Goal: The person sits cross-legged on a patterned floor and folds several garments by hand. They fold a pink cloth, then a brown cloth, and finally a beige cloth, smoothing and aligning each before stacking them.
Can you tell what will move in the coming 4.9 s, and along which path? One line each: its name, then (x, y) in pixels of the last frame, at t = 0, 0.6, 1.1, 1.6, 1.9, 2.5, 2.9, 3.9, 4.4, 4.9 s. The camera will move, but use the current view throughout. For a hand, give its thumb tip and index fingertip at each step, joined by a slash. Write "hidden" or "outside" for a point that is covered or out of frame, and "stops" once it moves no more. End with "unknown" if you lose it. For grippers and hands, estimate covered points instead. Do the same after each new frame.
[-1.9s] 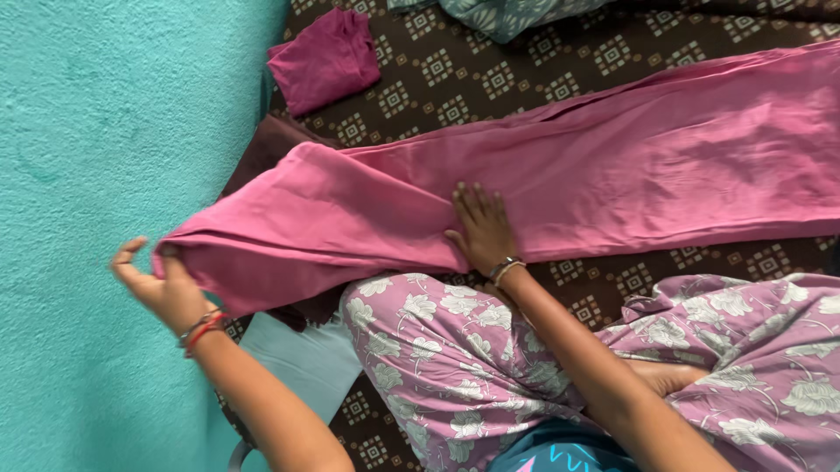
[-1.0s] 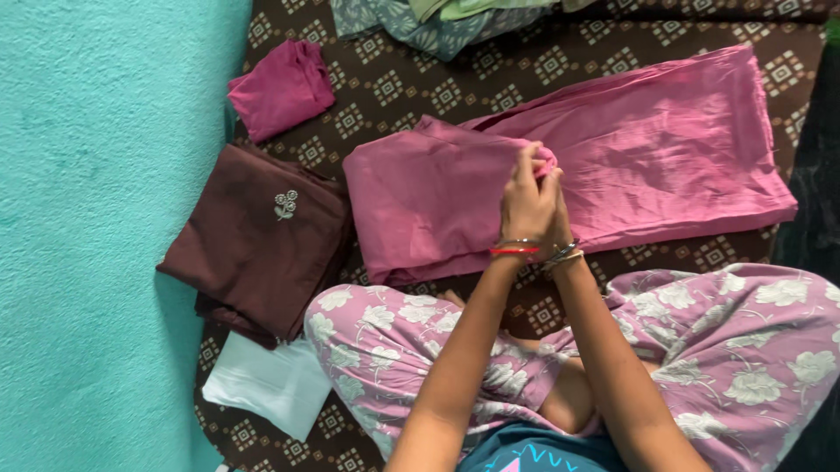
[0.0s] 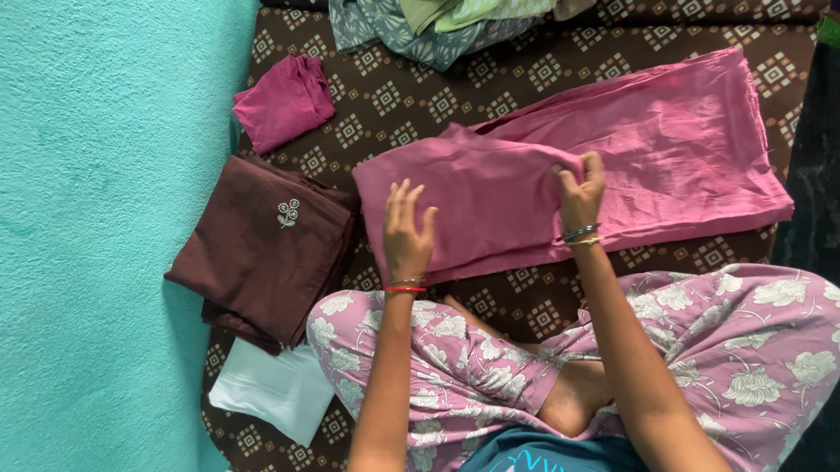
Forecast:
light pink garment: (551, 181) (609, 178) (616, 165) (613, 171) (606, 160) (604, 163) (604, 163) (604, 163) (615, 162) (611, 184)
left hand: (435, 208)/(420, 185) (532, 235)/(525, 183) (478, 140)/(455, 113) (471, 129)/(461, 129) (529, 171)/(513, 133) (539, 221)/(506, 170) (519, 203)/(492, 167) (520, 158)/(496, 113) (496, 246)/(452, 213) (474, 255)/(427, 217)
right hand: (559, 167)/(568, 170) (787, 133)/(808, 131) (674, 113)/(697, 89) (629, 92)/(646, 94) (631, 95)/(639, 79) (569, 188)/(585, 150) (674, 156)/(714, 126) (671, 100)/(705, 64) (504, 216)/(521, 178) (616, 213)/(648, 183)

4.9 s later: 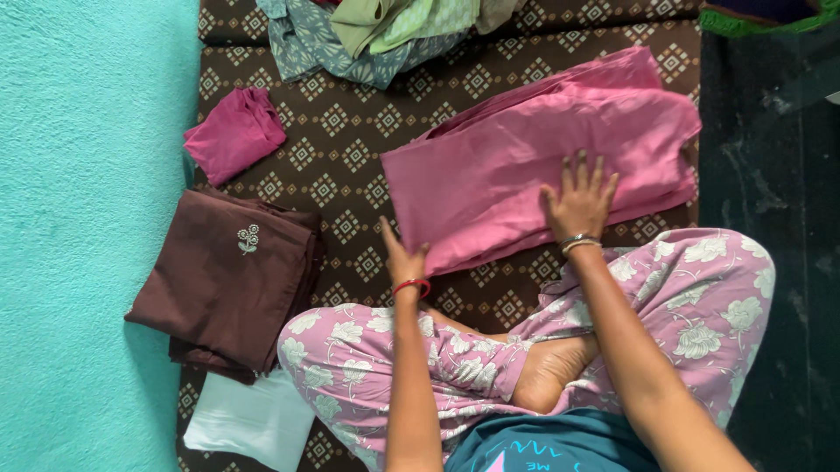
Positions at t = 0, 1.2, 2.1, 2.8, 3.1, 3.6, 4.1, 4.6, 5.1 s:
light pink garment: (538, 163) (485, 181) stops
left hand: (428, 246)/(378, 217) (434, 187)/(410, 153) (450, 214)/(426, 185) (418, 222)/(397, 194) (453, 220)/(444, 184) (414, 190)/(398, 158) (425, 187)/(398, 164) (446, 214)/(423, 186) (368, 229)/(341, 215)
right hand: (544, 185)/(567, 155) (491, 156)/(499, 124) (445, 205)/(455, 172) (549, 178)/(575, 148) (428, 214)/(428, 183) (462, 164)/(469, 128) (495, 139)/(517, 102) (461, 207)/(469, 171) (565, 182)/(590, 157)

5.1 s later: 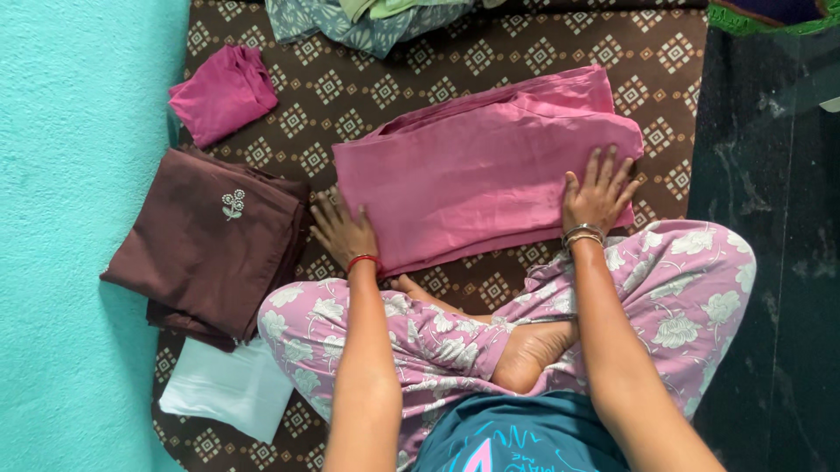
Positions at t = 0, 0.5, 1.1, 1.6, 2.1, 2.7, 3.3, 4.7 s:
left hand: (362, 205)/(334, 187) (449, 219)/(440, 183) (401, 207)/(377, 178) (436, 201)/(424, 159) (432, 178)/(410, 138) (440, 191)/(409, 159) (430, 189)/(392, 166) (395, 236)/(356, 194)
right hand: (571, 173)/(598, 148) (476, 201)/(491, 168) (568, 172)/(598, 148) (423, 185)/(422, 148) (541, 105)/(558, 74) (486, 163)/(509, 130) (526, 168)/(551, 129) (519, 205)/(550, 165)

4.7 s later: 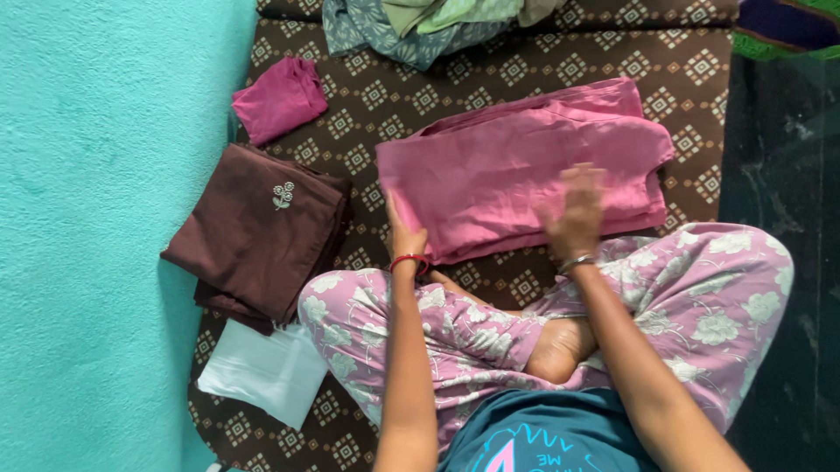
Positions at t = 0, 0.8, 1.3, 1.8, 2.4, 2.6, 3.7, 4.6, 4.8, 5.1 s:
light pink garment: (522, 174) (527, 174) (585, 141) (573, 155) (584, 150) (567, 155) (518, 180) stops
left hand: (420, 229)/(385, 189) (406, 176)/(398, 158) (637, 122)/(637, 80) (658, 137)/(668, 101) (557, 194)/(518, 188) (539, 201)/(503, 186) (516, 225)/(495, 195) (532, 253)/(514, 202) (520, 242)/(502, 198) (525, 265)/(498, 209)
right hand: (540, 199)/(569, 161) (454, 244)/(442, 209) (632, 203)/(636, 191) (651, 196)/(627, 210) (605, 119)/(671, 88) (599, 143)/(647, 120) (452, 198)/(444, 177) (456, 185)/(448, 154) (463, 238)/(452, 217) (469, 207)/(457, 180)

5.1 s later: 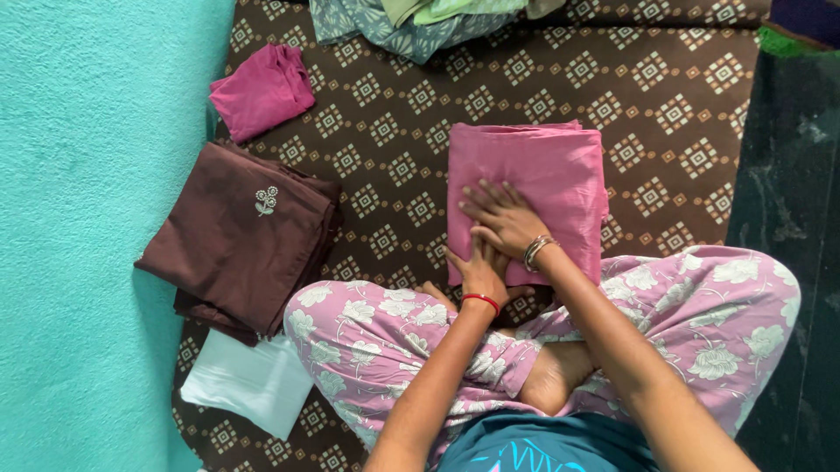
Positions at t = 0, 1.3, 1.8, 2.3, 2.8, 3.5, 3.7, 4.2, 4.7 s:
light pink garment: (526, 205) (526, 205) (526, 205) (526, 205) (526, 205) (526, 205) (511, 211) (517, 222) (535, 190)
left hand: (530, 293)/(503, 232) (517, 287)/(504, 237) (527, 296)/(520, 226) (527, 301)/(519, 230) (519, 266)/(508, 232) (511, 219)/(504, 184) (496, 193)/(482, 155) (476, 169)/(455, 146) (477, 165)/(490, 145)
right hand: (472, 232)/(460, 203) (496, 243)/(494, 210) (537, 183)/(547, 150) (544, 166)/(561, 130) (554, 231)/(590, 202) (529, 196)/(549, 161) (543, 169)/(567, 136) (558, 188)/(551, 162) (601, 153)/(588, 110)

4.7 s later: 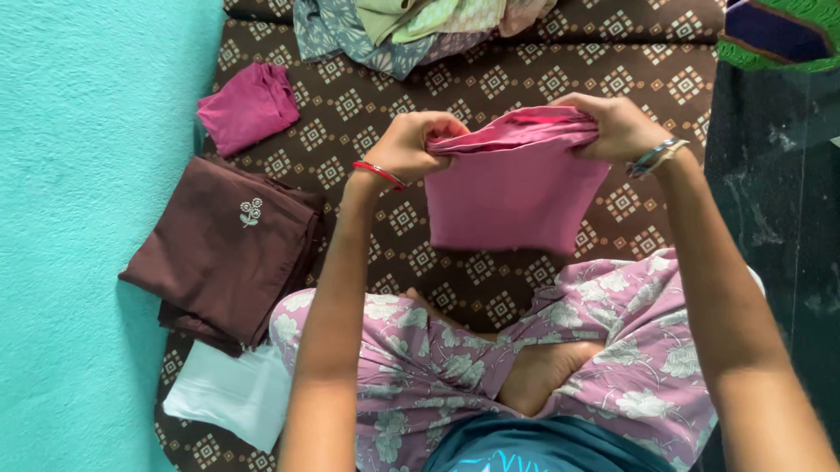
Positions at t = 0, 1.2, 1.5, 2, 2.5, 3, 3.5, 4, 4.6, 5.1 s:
light pink garment: (509, 186) (501, 205) (498, 206) (504, 198) (517, 194) stops
left hand: (453, 161)/(465, 142) (505, 254)/(502, 208) (505, 256)/(500, 209) (512, 276)/(523, 225) (537, 282)/(556, 232) (529, 286)/(539, 245) (467, 243)/(424, 216) (465, 249)/(436, 229) (485, 257)/(440, 232) (511, 266)/(501, 231)
right hand: (572, 152)/(558, 112) (537, 257)/(546, 249) (545, 157)/(565, 147) (571, 151)/(574, 142) (573, 134)/(589, 124) (500, 201)/(502, 169) (534, 181)/(543, 153) (439, 258)/(424, 228) (514, 152)/(520, 122) (454, 244)/(438, 219)

